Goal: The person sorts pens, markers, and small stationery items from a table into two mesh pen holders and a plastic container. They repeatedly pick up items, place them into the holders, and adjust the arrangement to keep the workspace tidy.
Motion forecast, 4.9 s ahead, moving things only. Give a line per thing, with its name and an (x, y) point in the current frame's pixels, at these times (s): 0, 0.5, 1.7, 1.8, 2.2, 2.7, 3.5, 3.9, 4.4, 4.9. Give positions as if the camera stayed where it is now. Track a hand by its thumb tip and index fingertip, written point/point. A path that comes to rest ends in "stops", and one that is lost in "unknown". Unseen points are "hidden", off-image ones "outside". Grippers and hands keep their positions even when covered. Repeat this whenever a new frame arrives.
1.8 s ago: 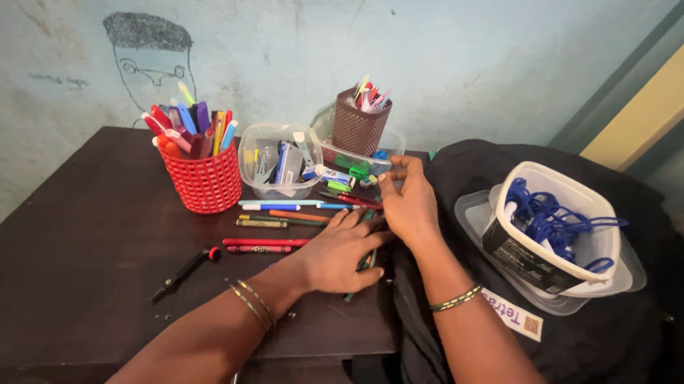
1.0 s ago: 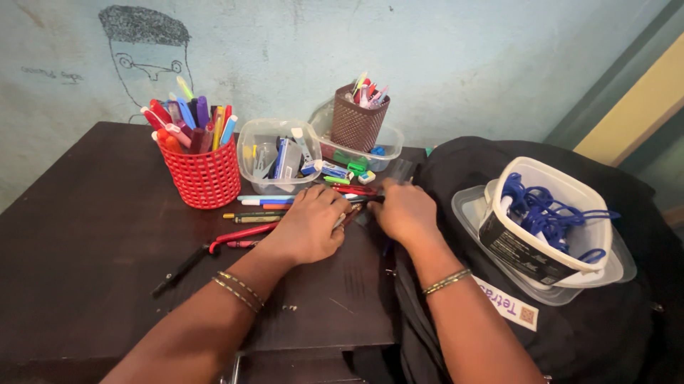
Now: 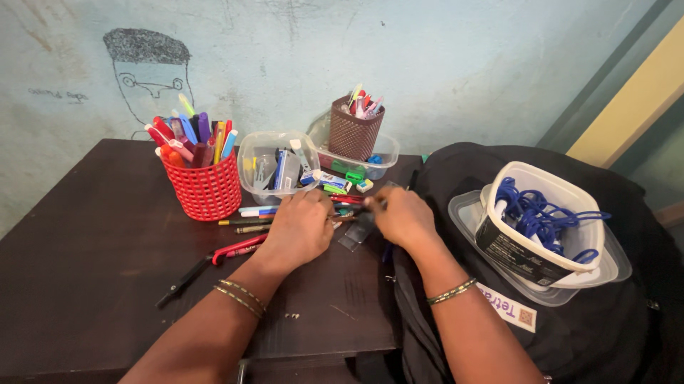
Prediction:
clear plastic ruler: (369, 217) (367, 219) (364, 220) (363, 220) (361, 219) (359, 218) (360, 220) (359, 215) (355, 190) (359, 178)
left hand: (329, 223)/(328, 214) (351, 235)/(348, 218) (344, 245)/(341, 224) (343, 244)/(340, 220) (339, 241)/(330, 224) (342, 243)/(329, 224) (341, 239)/(327, 223) (339, 235)/(332, 218) (332, 217)/(328, 198) (313, 181)/(308, 176)
right hand: (366, 200)/(375, 202) (378, 208)/(373, 203) (382, 201)/(395, 193) (383, 200)/(394, 191) (386, 198)/(395, 193) (388, 194)/(388, 191) (385, 197)/(385, 194) (378, 191)/(384, 192) (392, 160)/(382, 159) (393, 161)/(390, 160)

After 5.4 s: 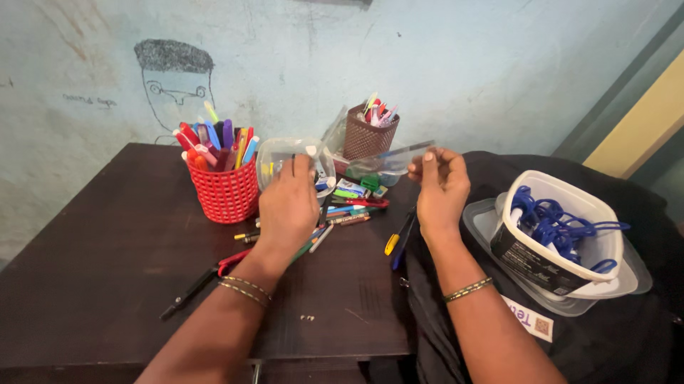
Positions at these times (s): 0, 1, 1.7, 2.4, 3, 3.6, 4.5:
clear plastic ruler: (391, 160) (370, 108) (344, 126) (389, 103) (409, 103) (380, 100) (380, 100)
left hand: (312, 175)/(308, 166) (317, 166)/(312, 152) (319, 169)/(312, 164) (327, 179)/(313, 181) (323, 180)/(312, 181) (321, 179)/(310, 179) (314, 180)/(306, 176)
right hand: (429, 154)/(430, 152) (387, 98)/(394, 87) (357, 124)/(360, 111) (437, 112)/(441, 104) (436, 104)/(443, 89) (401, 117)/(400, 94) (355, 192)/(349, 182)

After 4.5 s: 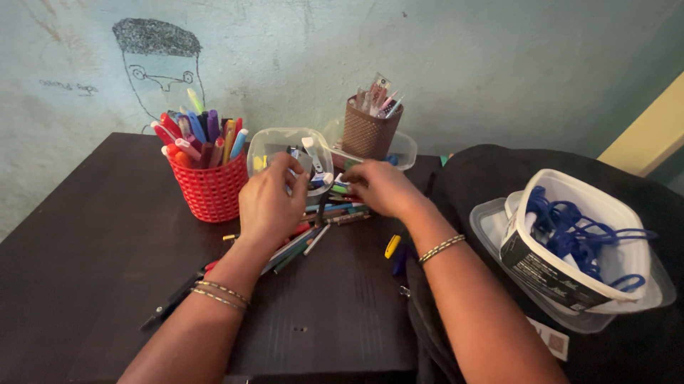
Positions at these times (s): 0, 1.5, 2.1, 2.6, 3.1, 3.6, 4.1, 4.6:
red thread snips: (358, 201) (358, 201) (358, 201) (359, 205) (360, 200) (383, 150) (399, 138) (419, 114)
slim black pen: (322, 207) (324, 210) (331, 197) (333, 199) (340, 186) hidden hidden hidden
green-capped pen: (339, 189) hidden (385, 215) (400, 217) (396, 221) stops
left hand: (305, 178)/(296, 173) (320, 190)/(309, 188) (327, 224)/(319, 210) (336, 230)/(320, 213) (330, 224)/(323, 210) (332, 217)/(325, 207) (334, 213)/(323, 209) (337, 207)/(325, 202)
right hand: (350, 189)/(344, 179) (374, 203)/(369, 193) (380, 207)/(380, 204) (378, 213)/(372, 197) (377, 215)/(375, 202) (389, 165)/(390, 131) (392, 155)/(426, 97) (409, 119)/(464, 93)

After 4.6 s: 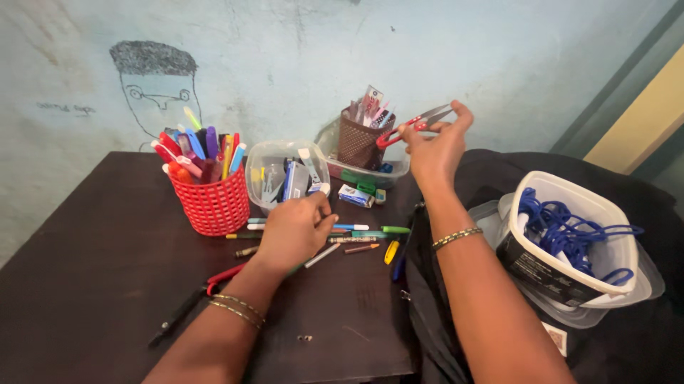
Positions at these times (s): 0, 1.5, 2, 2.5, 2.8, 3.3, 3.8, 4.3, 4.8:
green pencil sharpener: (366, 189) (366, 189) (366, 189) (366, 189) (366, 189) (366, 189) (378, 208) (377, 214) (391, 182)
blue and white eraser: (356, 196) (356, 196) (357, 199) (351, 212) stops
right hand: (403, 131)/(455, 104) (377, 188)/(373, 182) (379, 201)/(365, 189) (387, 183)/(378, 174) (397, 184)/(384, 166) (376, 193)/(375, 186) (374, 220)/(362, 205) (374, 222)/(366, 207) (380, 188)/(385, 172)

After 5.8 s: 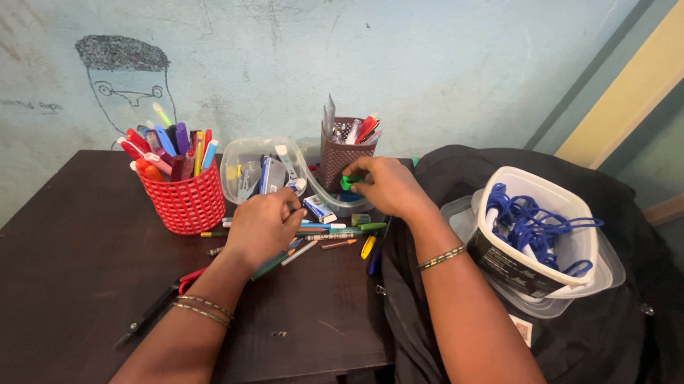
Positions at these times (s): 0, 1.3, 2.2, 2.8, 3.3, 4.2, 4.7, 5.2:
right hand: (354, 190)/(350, 173) (380, 194)/(366, 195) (378, 194)/(367, 193) (345, 196)/(346, 198) (346, 193)/(352, 189) (365, 189)/(362, 186) (355, 187)/(355, 182) (359, 201)/(366, 198)

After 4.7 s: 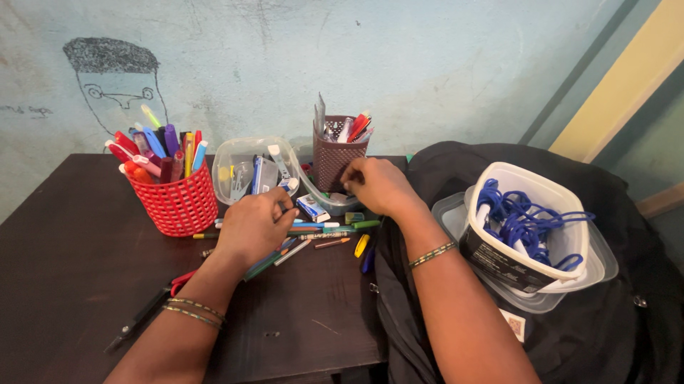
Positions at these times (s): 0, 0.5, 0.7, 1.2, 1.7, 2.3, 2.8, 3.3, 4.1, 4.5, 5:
slim black pen: hidden hidden hidden hidden hidden hidden hidden hidden (315, 222) (317, 199) (321, 181)
left hand: (295, 215)/(286, 209) (292, 211)/(284, 208) (290, 211)/(284, 211) (281, 207)/(278, 206) (297, 225)/(279, 218) (289, 227)/(279, 216) (299, 219)/(292, 217) (305, 229)/(303, 224) (303, 227)/(304, 223) (301, 215)/(301, 210) (301, 207)/(300, 200)
right hand: (348, 186)/(349, 181) (353, 200)/(359, 197) (355, 207)/(362, 202) (346, 201)/(363, 196) (342, 217)/(343, 210) (335, 211)/(340, 210) (330, 188)/(334, 184) (328, 187)/(335, 181) (335, 183)/(343, 180) (330, 181)/(336, 178) (335, 165)/(340, 157)

